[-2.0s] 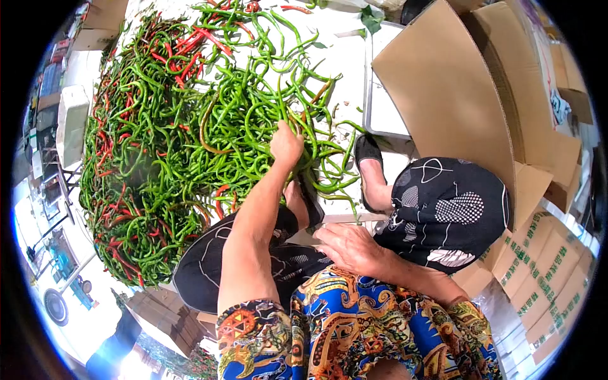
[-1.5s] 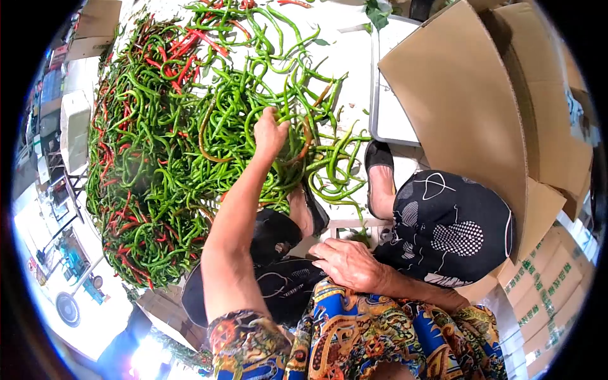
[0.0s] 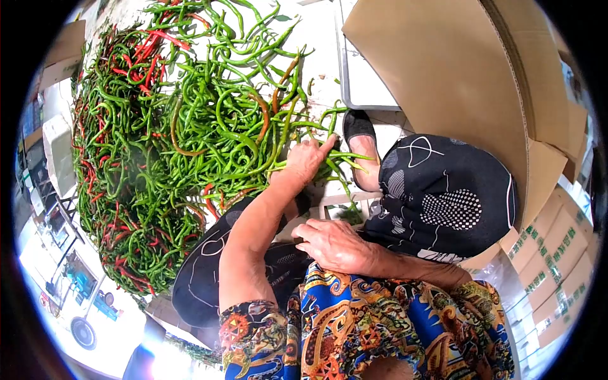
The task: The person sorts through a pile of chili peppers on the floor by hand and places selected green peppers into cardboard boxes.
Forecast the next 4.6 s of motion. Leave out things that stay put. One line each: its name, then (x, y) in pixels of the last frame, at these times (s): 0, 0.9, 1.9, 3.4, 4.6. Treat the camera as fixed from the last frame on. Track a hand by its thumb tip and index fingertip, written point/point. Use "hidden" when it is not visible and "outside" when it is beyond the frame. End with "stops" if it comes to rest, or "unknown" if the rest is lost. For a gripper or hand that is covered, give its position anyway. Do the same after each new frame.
bunch of green chili peppers: (325, 158) (319, 131) (267, 207) (281, 214) (277, 200)
left hand: (316, 155)/(328, 140) (305, 137)/(313, 125) (264, 197)/(299, 162) (276, 187)/(301, 182) (286, 261)/(311, 184)
right hand: (301, 248)/(302, 239) (303, 246)/(306, 237) (366, 265)/(346, 212) (423, 200)/(398, 194) (295, 237)/(257, 175)

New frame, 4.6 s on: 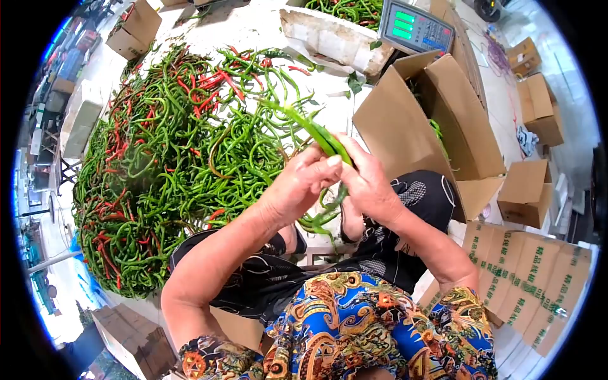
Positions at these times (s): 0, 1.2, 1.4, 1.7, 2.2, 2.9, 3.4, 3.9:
bunch of green chili peppers: (330, 152) (375, 159) (365, 165) (388, 150) (449, 140) (476, 164) (474, 118) hidden
green chili pepper: hidden hidden (308, 120) (312, 154) hidden hidden hidden hidden
left hand: (339, 158)/(346, 146) (327, 149)/(330, 151) (317, 127)/(322, 124) (305, 130)/(309, 140) outside (380, 142)/(374, 162) (351, 74)/(347, 74) (221, 188)/(221, 174)
right hand: (338, 160)/(330, 133) (381, 141)/(371, 143) (367, 151)/(365, 150) (395, 139)/(388, 132) (465, 124)/(448, 101) (489, 140)/(482, 127) (470, 122)/(466, 116) (410, 205)/(411, 188)

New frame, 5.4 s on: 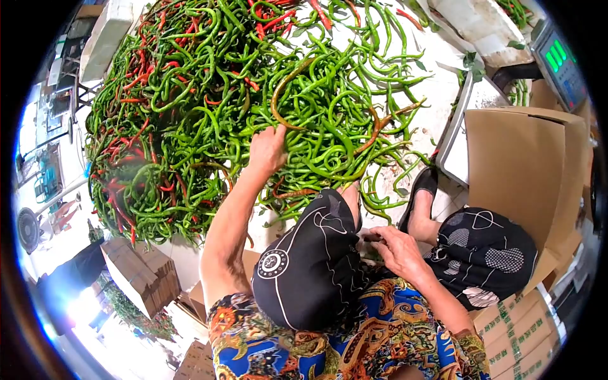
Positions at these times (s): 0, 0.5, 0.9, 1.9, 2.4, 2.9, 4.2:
large bunch of green chili peppers: (283, 152) (307, 160) (319, 162) (270, 107) (371, 214) (436, 218) (427, 230)
left hand: (278, 149)/(283, 123) (319, 181)/(316, 139) (335, 186)/(326, 139) (287, 97)/(283, 65) (434, 222)/(414, 130) (435, 187)/(430, 151) (464, 229)/(463, 169)
right hand: (379, 244)/(376, 232) (374, 243)/(372, 229) (374, 242)/(372, 229) (388, 250)/(384, 236) (459, 279)/(444, 226) (496, 259)/(486, 230) (459, 250)/(451, 228)

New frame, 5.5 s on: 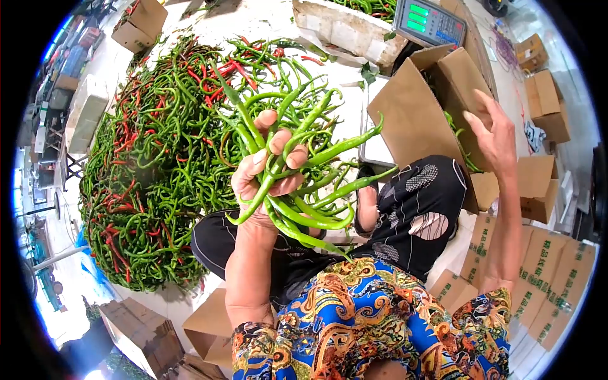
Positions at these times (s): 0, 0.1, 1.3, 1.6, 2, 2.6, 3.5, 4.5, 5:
large bunch of green chili peppers: (290, 171) (297, 170) (309, 170) (301, 171) (292, 172) (303, 179) (348, 176) (377, 182) (392, 171)
small bunch of green chili peppers: hidden hidden (354, 147) (380, 121) (471, 83) hidden hidden hidden hidden
left hand: (255, 156)/(270, 112) (269, 158)/(285, 114) (324, 159)/(308, 110) (301, 137)/(303, 116) (274, 137)/(287, 114) (290, 135)/(301, 115) (333, 161)/(331, 138) (268, 169)/(270, 172) (381, 220)/(381, 206)
right hand: (467, 115)/(478, 91) (410, 147)/(405, 108) (342, 140)/(335, 146) (381, 122)/(363, 124) (470, 85)/(451, 73) (322, 213)/(325, 166) (346, 172)/(331, 163) (375, 158)/(367, 161) (401, 143)/(391, 141)

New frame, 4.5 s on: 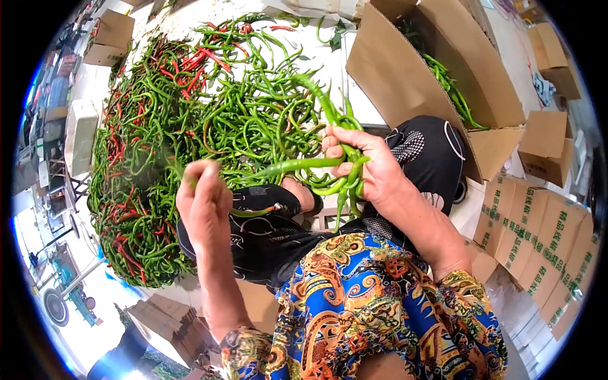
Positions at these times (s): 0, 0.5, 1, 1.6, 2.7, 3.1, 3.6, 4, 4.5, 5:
large bunch of green chili peppers: (344, 157) (358, 143) (360, 131) (344, 118) (323, 141) (332, 144) (326, 135) (301, 141) (317, 126) (348, 126)
a few thin green chili peppers: hidden (343, 194) (332, 212) (234, 8) hidden hidden hidden hidden hidden hidden
left hand: (212, 167)/(217, 169) (355, 200)/(354, 183) (335, 207)/(330, 204) outside (294, 145)/(297, 134) (263, 130)/(275, 128) (290, 129)/(301, 125) (295, 139)/(306, 121) (324, 159)/(308, 122) (239, 141)/(242, 130)
right hand: (338, 129)/(329, 134) (362, 108)/(345, 108) (367, 104)/(348, 97) (337, 121)/(327, 114) (320, 115)/(304, 106) (329, 116)/(314, 113) (323, 114)/(316, 110) (328, 113)/(303, 112) (304, 131)/(306, 117) (355, 98)/(321, 93)

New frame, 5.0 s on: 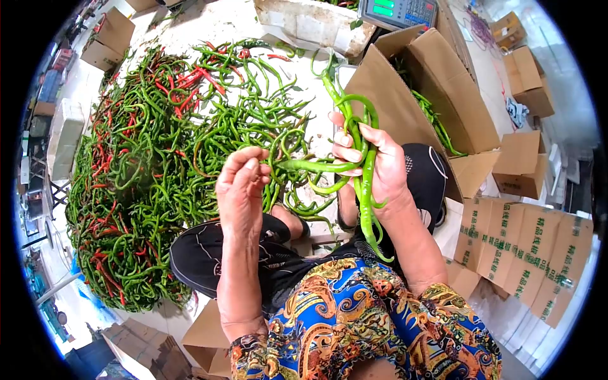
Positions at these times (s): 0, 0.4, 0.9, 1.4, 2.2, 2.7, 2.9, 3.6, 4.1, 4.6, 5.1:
large bunch of green chili peppers: (356, 152) (398, 156) (524, 141) (454, 134) hidden hidden hidden hidden hidden hidden hidden
long green chili pepper: hidden hidden hidden hidden hidden (266, 156) (304, 170) (306, 178) (304, 180) (303, 180) (295, 172)
handful of green chili peppers: hidden hidden hidden hidden hidden hidden hidden (263, 182) (265, 184) (249, 170) (177, 140)
left hand: (251, 161)/(254, 150) (276, 161)/(279, 148) (304, 164)/(303, 151) (237, 155)/(240, 139) (269, 177)/(259, 169) (262, 170)/(257, 167) (278, 185)/(277, 176) (216, 151)/(212, 147) (275, 190)/(269, 181) (251, 183)/(245, 174) (187, 149)/(188, 141)
right hand: (365, 128)/(335, 121) (407, 130)/(367, 115) (537, 114)/(518, 84) (474, 133)/(473, 117) (284, 210)/(283, 210) (286, 184)/(286, 187) (294, 177)/(290, 182) (297, 186)/(295, 192) (295, 189)/(292, 194) (293, 190)/(290, 194) (285, 182)/(283, 186)

